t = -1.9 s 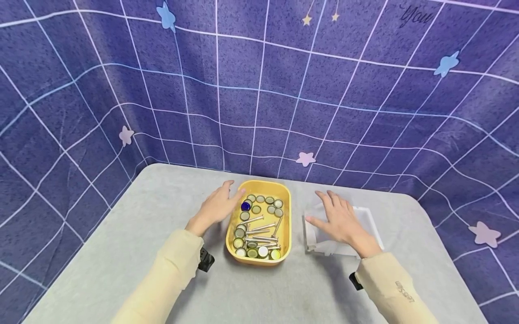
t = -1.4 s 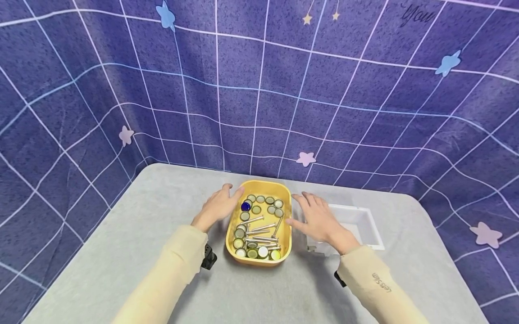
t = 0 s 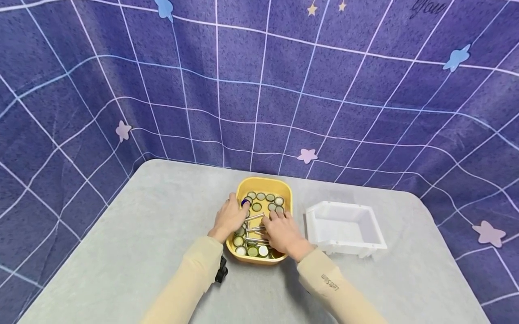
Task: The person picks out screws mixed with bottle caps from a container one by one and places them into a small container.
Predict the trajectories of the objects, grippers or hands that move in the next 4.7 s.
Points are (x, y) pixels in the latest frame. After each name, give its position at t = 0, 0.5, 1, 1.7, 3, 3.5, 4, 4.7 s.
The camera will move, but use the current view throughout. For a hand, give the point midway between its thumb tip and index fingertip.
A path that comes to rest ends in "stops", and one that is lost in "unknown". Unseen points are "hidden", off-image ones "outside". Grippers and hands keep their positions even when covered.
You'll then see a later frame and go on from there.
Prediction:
long silver screw: (259, 227) (262, 229) (261, 228) (263, 220) (306, 200) (326, 202) (336, 207) (342, 215)
right hand: (259, 231) (261, 235) (260, 235) (257, 221) (296, 200) (318, 202) (327, 210) (332, 214)

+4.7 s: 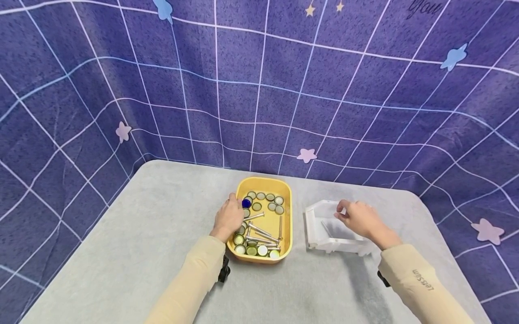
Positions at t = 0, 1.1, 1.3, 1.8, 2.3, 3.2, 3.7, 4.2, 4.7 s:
long silver screw: (259, 229) (259, 229) (259, 229) (259, 229) (259, 229) (258, 230) (259, 224) (258, 223) (266, 210)
right hand: (331, 213) (284, 207) (271, 211) (256, 224) (258, 234) (253, 236) (251, 228) (250, 227) (257, 215)

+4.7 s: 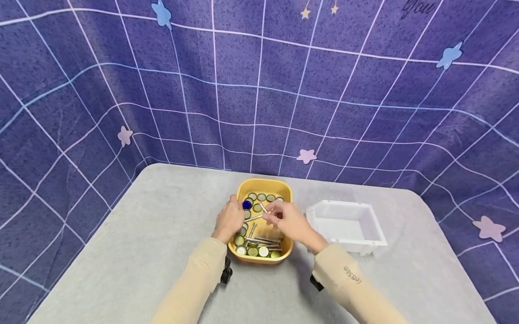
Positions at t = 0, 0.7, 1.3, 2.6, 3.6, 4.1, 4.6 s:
long silver screw: (266, 211) (289, 199) (315, 199) (338, 209) (357, 229) stops
right hand: (258, 215) (281, 202) (310, 203) (324, 211) (269, 216) (261, 240) (261, 243)

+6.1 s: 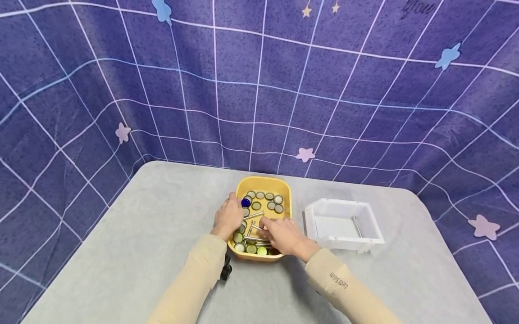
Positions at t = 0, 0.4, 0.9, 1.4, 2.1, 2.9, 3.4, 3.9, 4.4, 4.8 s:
long silver screw: (261, 229) (263, 225) (266, 214) (283, 205) (312, 189) (330, 204) (328, 226) stops
right hand: (255, 231) (258, 226) (259, 218) (274, 206) (305, 191) (325, 204) (320, 200) (286, 204) (260, 222) (251, 238)

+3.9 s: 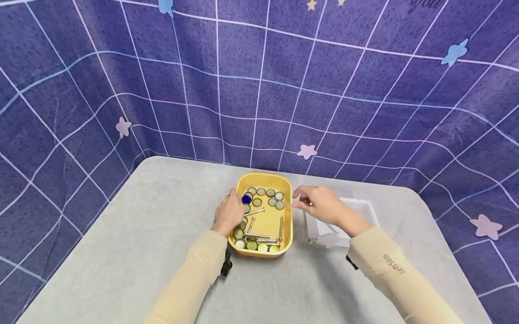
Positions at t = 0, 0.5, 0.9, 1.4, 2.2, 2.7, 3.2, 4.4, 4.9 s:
long silver screw: (259, 236) (259, 236) (259, 236) (258, 236) (258, 228) (258, 224) (259, 221) (280, 203) (301, 200)
right hand: (288, 201) (261, 219) (251, 235) (252, 240) (255, 232) (252, 228) (254, 226) (275, 207) (298, 206)

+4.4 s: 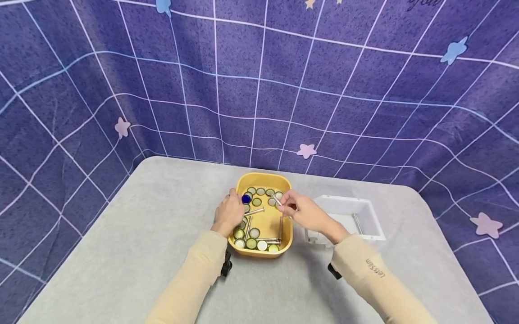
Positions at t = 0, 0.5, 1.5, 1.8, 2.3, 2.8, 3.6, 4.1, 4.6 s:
long silver screw: (279, 202) (300, 200) (333, 206) (321, 225) stops
right hand: (275, 207) (297, 205) (330, 209) (326, 208) (307, 203) (278, 201) (249, 218) (250, 223) (256, 224)

